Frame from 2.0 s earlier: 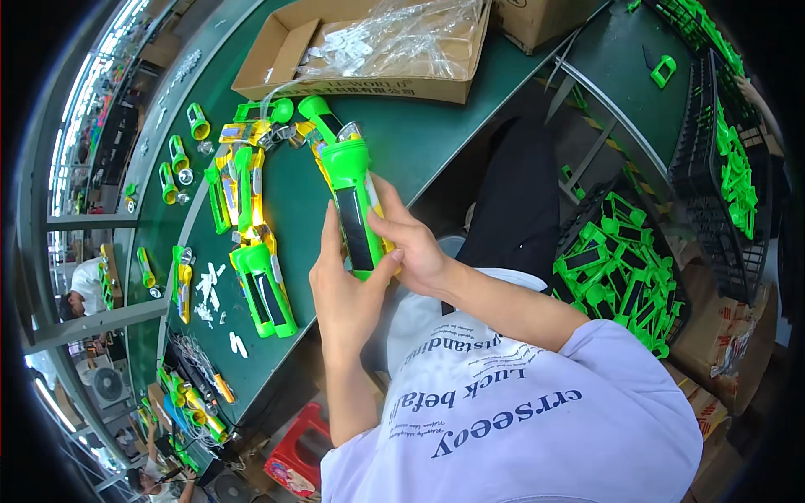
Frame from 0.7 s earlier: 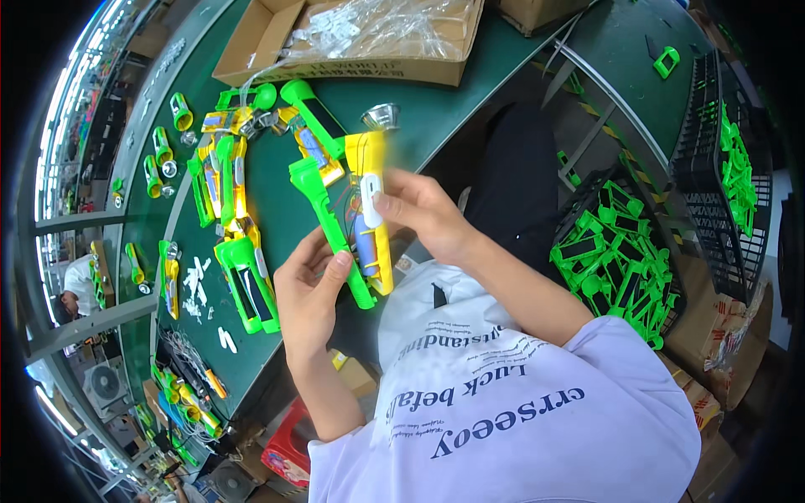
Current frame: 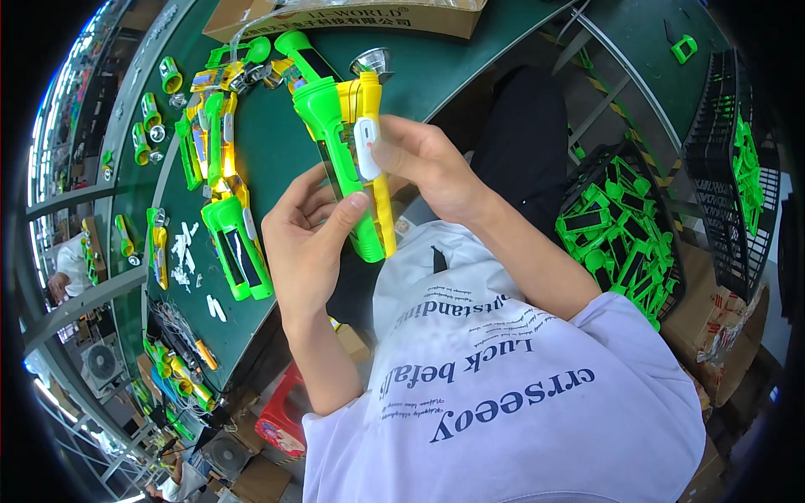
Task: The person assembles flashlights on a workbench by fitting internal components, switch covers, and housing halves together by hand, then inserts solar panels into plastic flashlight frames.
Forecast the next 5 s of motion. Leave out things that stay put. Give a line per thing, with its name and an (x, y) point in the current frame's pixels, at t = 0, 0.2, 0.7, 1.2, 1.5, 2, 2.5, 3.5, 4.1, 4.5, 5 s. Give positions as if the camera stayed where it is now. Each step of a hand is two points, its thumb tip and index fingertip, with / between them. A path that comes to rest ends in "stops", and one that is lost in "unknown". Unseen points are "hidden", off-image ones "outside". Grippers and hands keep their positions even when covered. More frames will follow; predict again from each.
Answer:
green and yellow flashlight: (353, 170) (357, 171) (351, 184) (369, 172) (359, 171) (384, 161) (391, 167) (385, 183) (373, 198) (369, 199) (373, 191)
white oblong plastic cover: hidden hidden hidden hidden hidden hidden (206, 253) (200, 258) (192, 257) (325, 211) (348, 194)
left hand: (365, 197)/(339, 166) (371, 200)/(339, 167) (350, 196)/(344, 190) (381, 193)/(362, 196) (365, 198)/(339, 199) (192, 256)/(189, 260) (198, 258)/(196, 259) (198, 265)/(193, 252) (200, 259)/(191, 249) (324, 224)/(299, 197) (351, 211)/(345, 197)
right hand: (371, 143)/(347, 139) (371, 146)/(347, 140) (360, 167)/(344, 165) (365, 215)/(355, 170) (354, 201)/(356, 167) (368, 202)/(367, 165) (375, 206)/(375, 171) (371, 221)/(371, 186) (368, 243)/(358, 206) (367, 249)/(347, 203) (365, 240)/(345, 189)

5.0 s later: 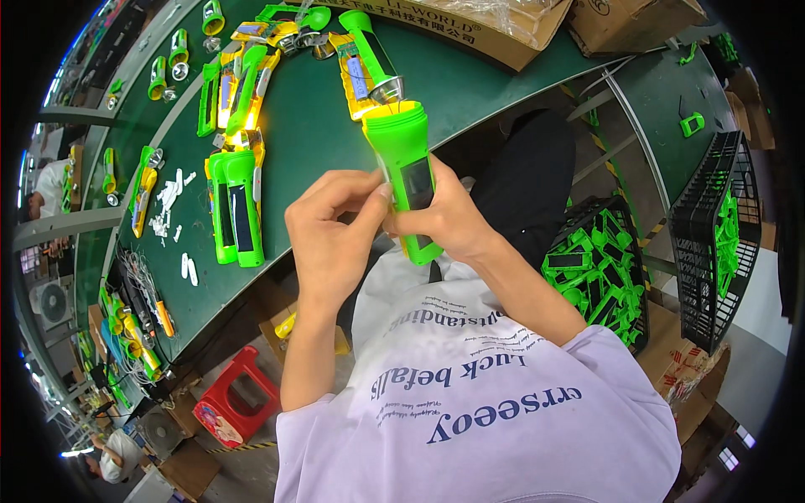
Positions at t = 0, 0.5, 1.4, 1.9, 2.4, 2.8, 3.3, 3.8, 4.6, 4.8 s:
green and yellow flashlight: (407, 180) (364, 180) (373, 179) (375, 184) (382, 173) (370, 200) (383, 225) (409, 202) (408, 197) (414, 187)
left hand: (382, 193)/(379, 178) (386, 162)/(374, 159) (393, 171)/(372, 156) (391, 178)/(373, 161) (379, 170)/(377, 154) (386, 178)/(363, 155) (350, 120)/(366, 152) (257, 166)/(265, 171) (165, 227)/(160, 223) (172, 217)/(166, 215)
right hand: (389, 225)/(379, 171) (370, 241)/(377, 191) (375, 231)/(391, 186) (373, 231)/(390, 193) (372, 231)/(394, 191) (374, 237)/(394, 199) (389, 232)/(361, 245) (408, 250)/(385, 218) (404, 243)/(386, 209) (409, 230)/(393, 198)

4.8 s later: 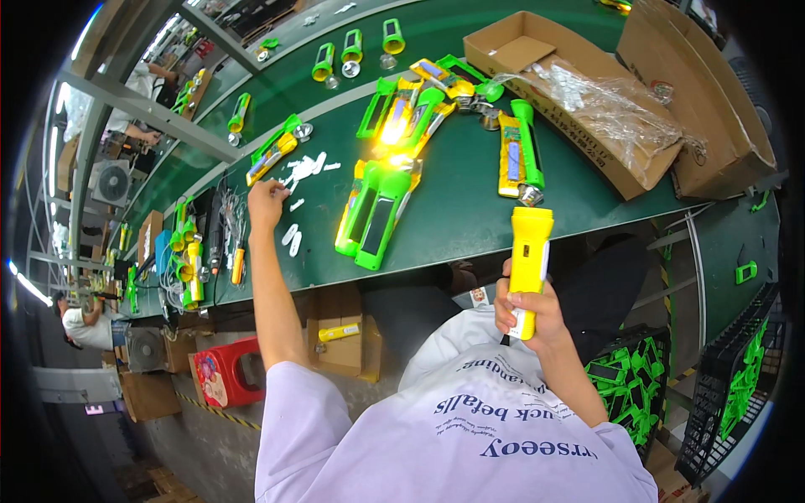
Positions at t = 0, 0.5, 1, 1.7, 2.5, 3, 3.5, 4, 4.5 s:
green and yellow flashlight: (527, 270) (510, 278) (544, 272) (541, 275) (533, 270) (527, 272) (518, 267) (496, 254) (494, 242)
small white switch button: (284, 186) (348, 203) (531, 261) (530, 263) hidden hidden hidden hidden hidden
left hand: (286, 192)/(280, 187) (300, 186)/(303, 192) (526, 244)/(520, 259) (528, 259)/(518, 249) (534, 257)/(522, 202) (528, 254)/(528, 210) (512, 249)/(515, 210) (485, 240)/(485, 201) (482, 217)/(498, 217)
right hand: (513, 301)/(507, 272) (490, 310)/(483, 287) (522, 323)/(507, 282) (508, 320)/(509, 281) (504, 308)/(505, 281) (504, 311)/(502, 288) (499, 311)/(493, 287) (481, 301)/(475, 281) (475, 279)/(474, 258)

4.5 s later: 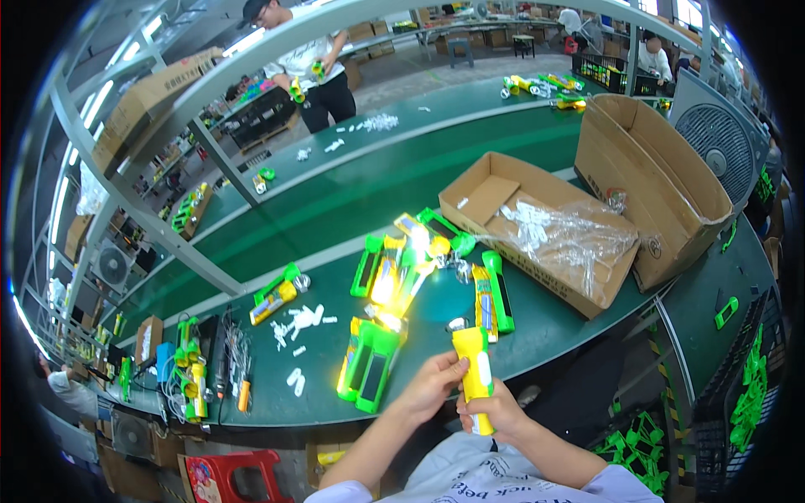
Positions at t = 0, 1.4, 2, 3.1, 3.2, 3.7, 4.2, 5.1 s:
green and yellow flashlight: (477, 377) (456, 389) (369, 390) (305, 283) (317, 267) (343, 255) (353, 251) (353, 251)
left hand: (465, 360)/(479, 355) (438, 429)/(445, 411) (382, 426)/(392, 405) (319, 304)/(303, 311) (333, 293)/(312, 298) (346, 277)/(326, 282) (384, 243)/(382, 217) (491, 364)/(512, 347)
right hand: (463, 409)/(461, 391) (481, 393)/(475, 362) (486, 377)/(488, 364) (492, 363)/(493, 364) (493, 365)/(493, 366) (491, 371)/(493, 372) (478, 373)/(485, 372) (475, 401)/(484, 398)

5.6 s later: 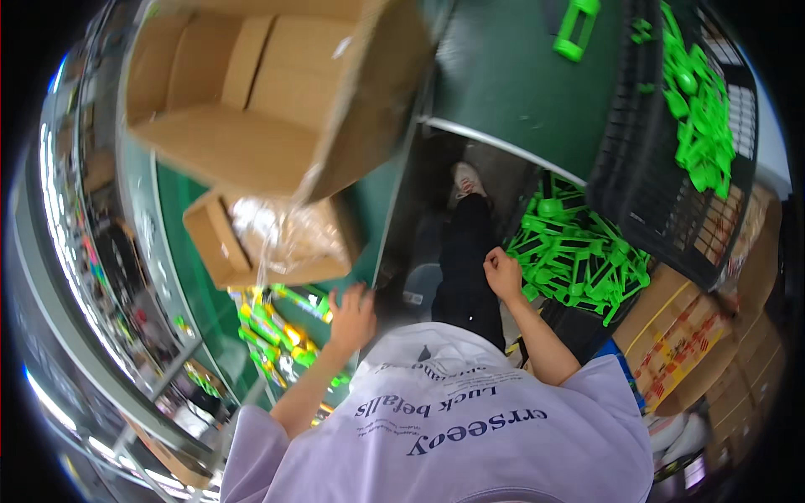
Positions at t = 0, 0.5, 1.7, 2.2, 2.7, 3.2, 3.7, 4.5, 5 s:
green plastic flashlight frame: (577, 25) (577, 25) (577, 25) (568, 14) outside outside (520, 241) (458, 316) (493, 292)
dark rectangular solar panel: hidden (522, 8) hidden hidden outside outside (557, 131) (529, 252) (533, 241)
left hand: (371, 313)/(370, 292) (496, 263)/(499, 256) (503, 128)/(493, 123) (576, 20)/outside (511, 7)/(495, 3) (531, 8)/outside (546, 205)/(548, 195) (441, 288)/(473, 269) (464, 296)/(462, 255)
right hand: (486, 262)/(487, 261) (500, 259)/(498, 258) (462, 262)/(463, 257) (464, 254)/(465, 249) (467, 255)/(468, 251) (469, 250)/(470, 247) (528, 253)/(529, 248) (528, 326)/(523, 318) (552, 287)/(543, 283)

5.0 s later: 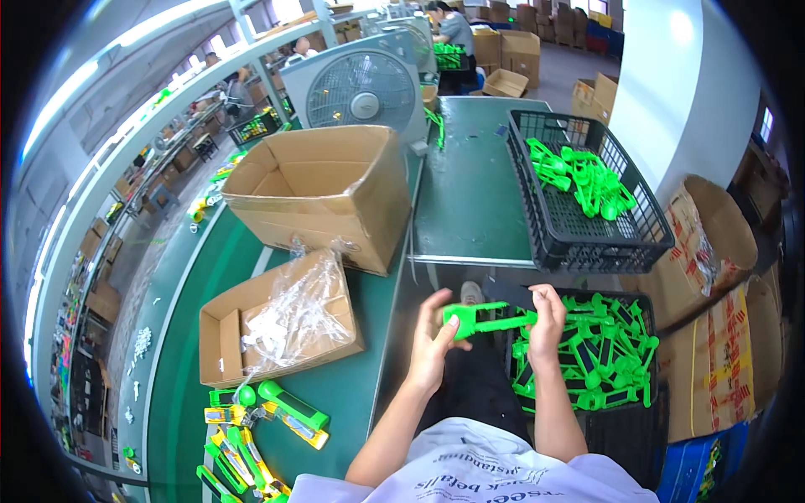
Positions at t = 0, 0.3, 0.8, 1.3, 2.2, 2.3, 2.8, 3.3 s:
green plastic flashlight frame: (489, 318) (470, 317) (449, 311) (453, 308) (414, 395) (422, 401) (431, 426) (481, 390)
dark rectangular solar panel: (509, 296) (494, 300) (459, 317) (463, 312) (424, 387) (432, 392) (439, 418) (484, 373)
left hand: (463, 319)/(452, 296) (453, 329)/(456, 320) (429, 325)/(436, 315) (435, 323)/(441, 310) (406, 402)/(407, 397) (414, 408)/(415, 402) (427, 428)/(424, 430) (487, 409)/(460, 392)
right hand: (534, 294)/(527, 299) (521, 303)/(525, 305) (485, 309)/(490, 298) (485, 299)/(487, 289) (438, 370)/(441, 365) (444, 376)/(448, 367) (457, 401)/(468, 394) (469, 333)/(487, 337)

